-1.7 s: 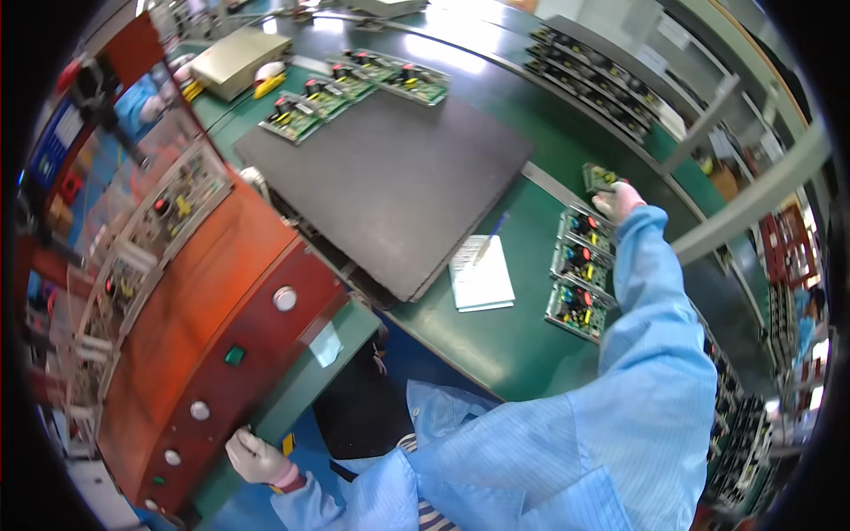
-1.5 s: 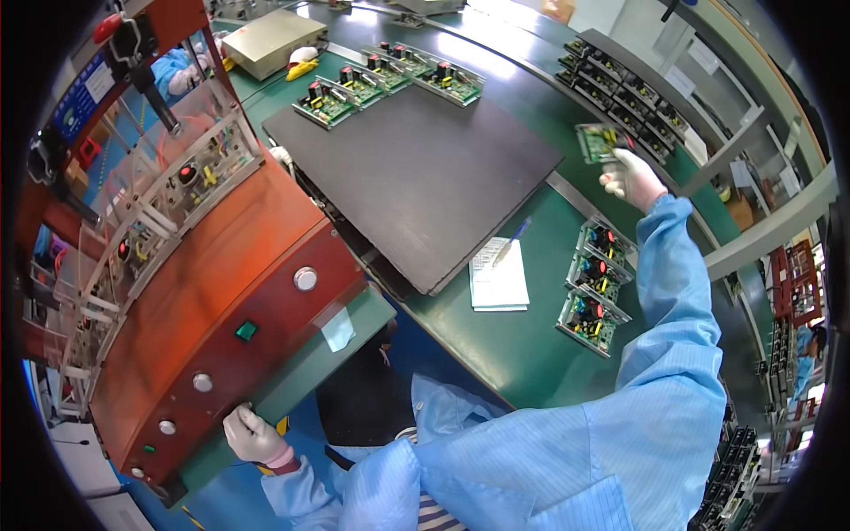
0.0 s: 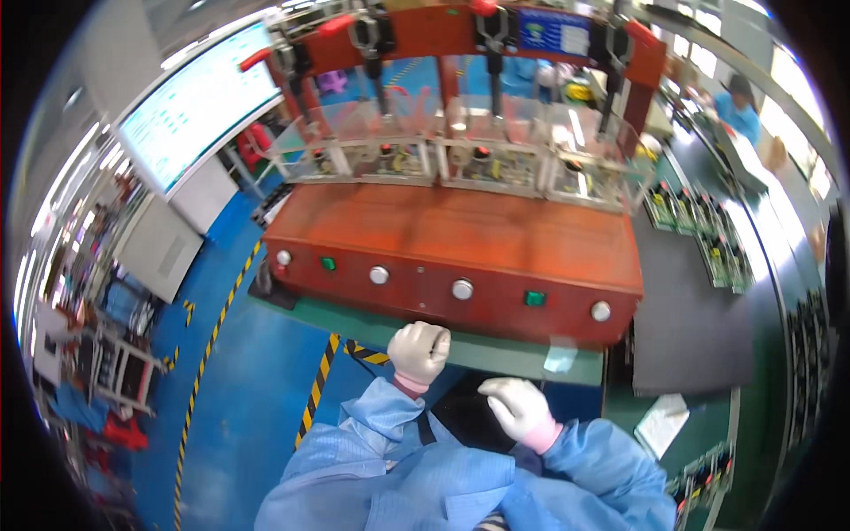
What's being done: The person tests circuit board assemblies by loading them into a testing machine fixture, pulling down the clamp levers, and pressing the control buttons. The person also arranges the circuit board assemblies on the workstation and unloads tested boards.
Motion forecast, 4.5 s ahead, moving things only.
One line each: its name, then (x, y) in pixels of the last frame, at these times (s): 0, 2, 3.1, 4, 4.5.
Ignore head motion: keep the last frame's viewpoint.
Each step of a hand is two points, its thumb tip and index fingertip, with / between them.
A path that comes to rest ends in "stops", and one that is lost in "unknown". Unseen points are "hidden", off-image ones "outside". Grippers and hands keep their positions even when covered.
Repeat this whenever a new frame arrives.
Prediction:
left hand: (441, 333)/(439, 333) (441, 330)/(437, 331) (433, 330)/(430, 332) (543, 383)/(549, 361) (542, 385)/(555, 363)
right hand: (490, 401)/(483, 390) (489, 430)/(492, 425) (483, 431)/(486, 423) (472, 429)/(474, 422) (468, 426)/(471, 417)

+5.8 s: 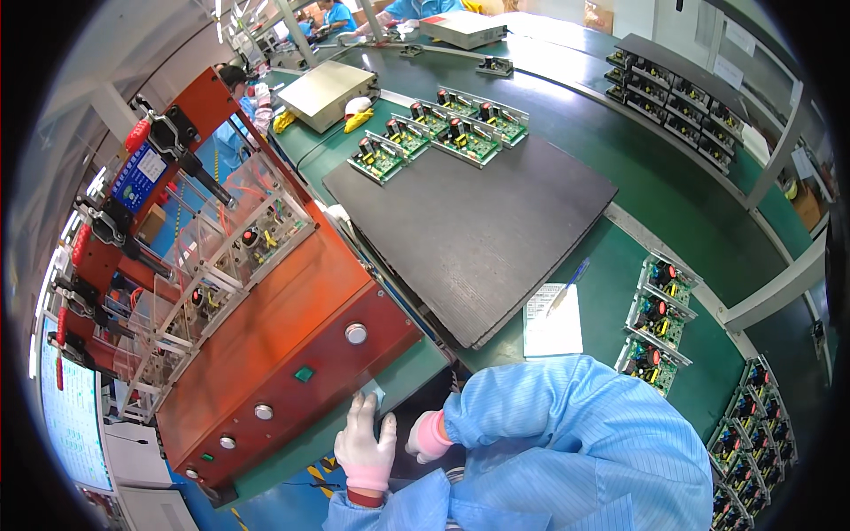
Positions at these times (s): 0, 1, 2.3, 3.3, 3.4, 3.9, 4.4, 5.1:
small light-blue paper slip: (373, 393) (413, 363) (406, 370) (400, 378) stops
left hand: (390, 420)/(370, 397) (441, 400)/(420, 371) (414, 405)/(415, 383) (408, 410)/(394, 378) (408, 412)/(394, 382) (408, 408)/(399, 385) stops
right hand: (422, 460)/(423, 452) (409, 436)/(413, 430) (425, 459)/(428, 450) (426, 462)/(432, 452) stops

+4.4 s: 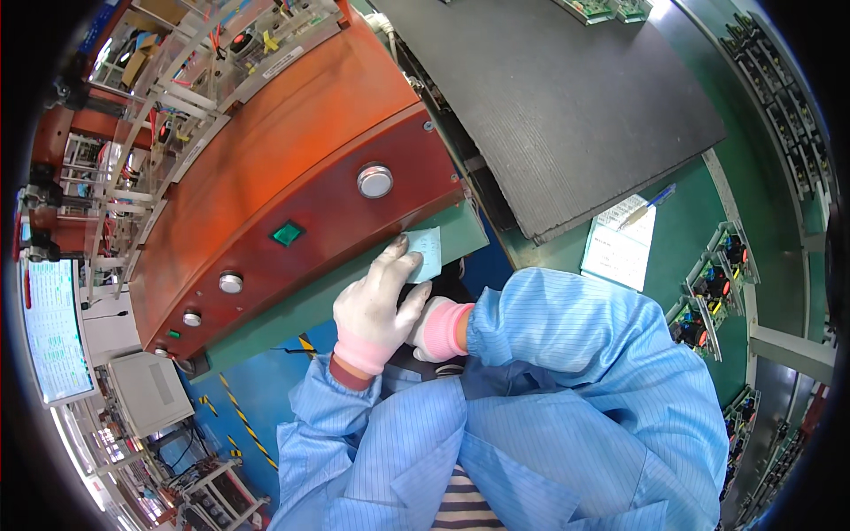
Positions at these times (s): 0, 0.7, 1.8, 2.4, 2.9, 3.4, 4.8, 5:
small light-blue paper slip: (424, 254) (421, 253) (429, 248) (419, 243) (421, 244) (421, 236) stops
left hand: (417, 288)/(411, 257) (417, 283)/(412, 259) (406, 273)/(404, 263) (406, 269)/(404, 260) (406, 270)/(405, 265) (418, 268)/(422, 250) (436, 292)/(438, 255) (434, 296)/(432, 259)

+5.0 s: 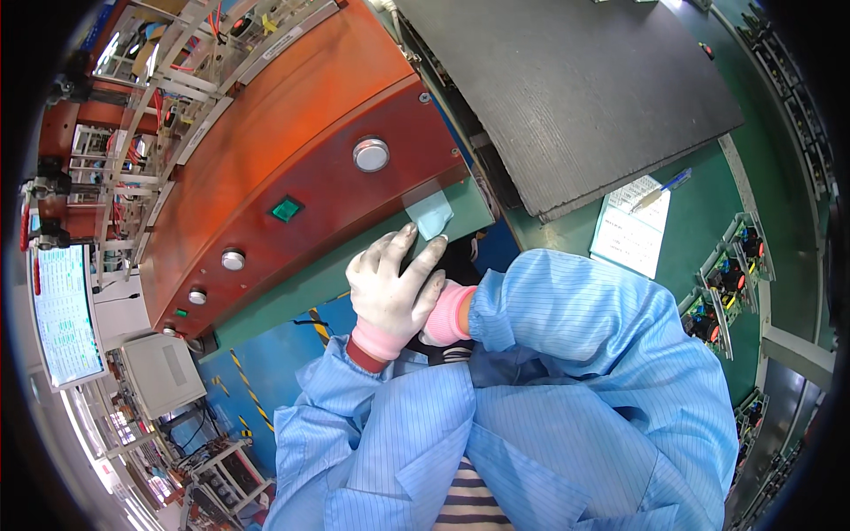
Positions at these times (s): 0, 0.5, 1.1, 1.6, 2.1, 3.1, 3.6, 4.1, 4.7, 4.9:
green circuit board assembly: (707, 52) (707, 52) (707, 52) (707, 52) (707, 52) (707, 52) (707, 52) (739, 77) (750, 87) (718, 40)
left hand: (439, 276)/(438, 238) (437, 279)/(434, 242) (442, 277)/(437, 242) (460, 277)/(466, 243) (465, 276)/(471, 248) (452, 270)/(457, 245) (453, 271)/(458, 247) (455, 265)/(454, 244) (475, 268)/(469, 245) (480, 258)/(471, 239)
right hand: (425, 333)/(436, 320) (422, 333)/(435, 320) (423, 332)/(437, 321) (427, 328)/(430, 315) (428, 279)/(430, 261) (429, 328)/(429, 316) (429, 330)/(429, 318) (683, 24)/(650, 37) (735, 70)/(736, 72) (744, 50)/(733, 35)

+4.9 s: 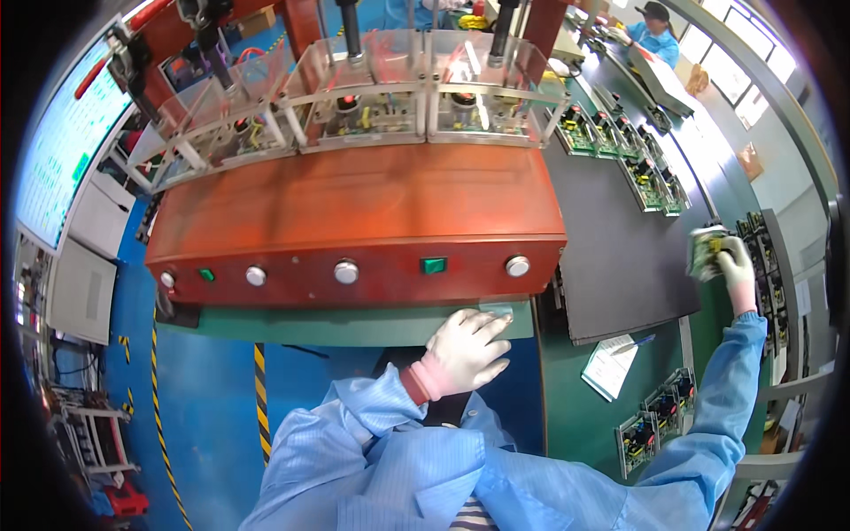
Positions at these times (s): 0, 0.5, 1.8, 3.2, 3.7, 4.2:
green circuit board assembly: (707, 252) (646, 261) hidden (638, 265) (638, 265) (451, 234)
green circuit board assembly: (183, 158) (183, 158) (183, 158) (602, 392) hidden hidden
left hand: (503, 360)/(503, 344) (514, 365)/(513, 352) (212, 234)/(201, 196) (315, 377)/(323, 360) (343, 388)/(349, 370) (266, 350)/(264, 318)
right hand: (722, 260)/(719, 248) (654, 265)/(650, 266) unknown

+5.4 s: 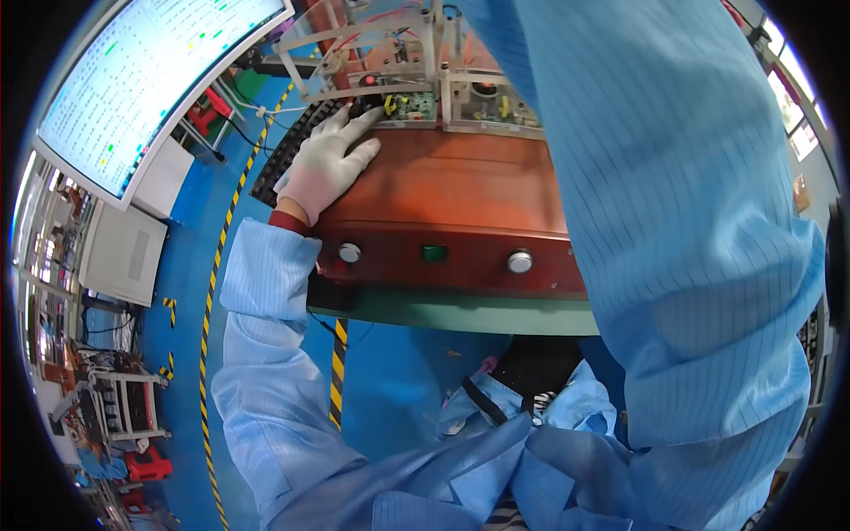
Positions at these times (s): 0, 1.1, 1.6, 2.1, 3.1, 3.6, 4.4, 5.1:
green circuit board assembly: (394, 105) (392, 111) (375, 114) hidden hidden hidden hidden hidden
green circuit board assembly: (728, 418) (728, 418) (728, 418) (728, 418) (687, 427) (663, 521) (662, 513) (662, 513)
green circuit board assembly: hidden hidden hidden (714, 425) (714, 425) (714, 425) (728, 478) outside
left hand: (371, 143)/(370, 110) (358, 145)/(373, 121) (360, 160)/(358, 122) (428, 230)/(420, 178) (637, 383)/(643, 361) (633, 368)/(637, 348) stops
right hand: (185, 213)/(160, 191) (284, 168)/(236, 92) (294, 220)/(217, 110) (447, 342)/(438, 332) (691, 416)/(695, 427) (674, 513)/(678, 518) (728, 479)/(727, 483) outside

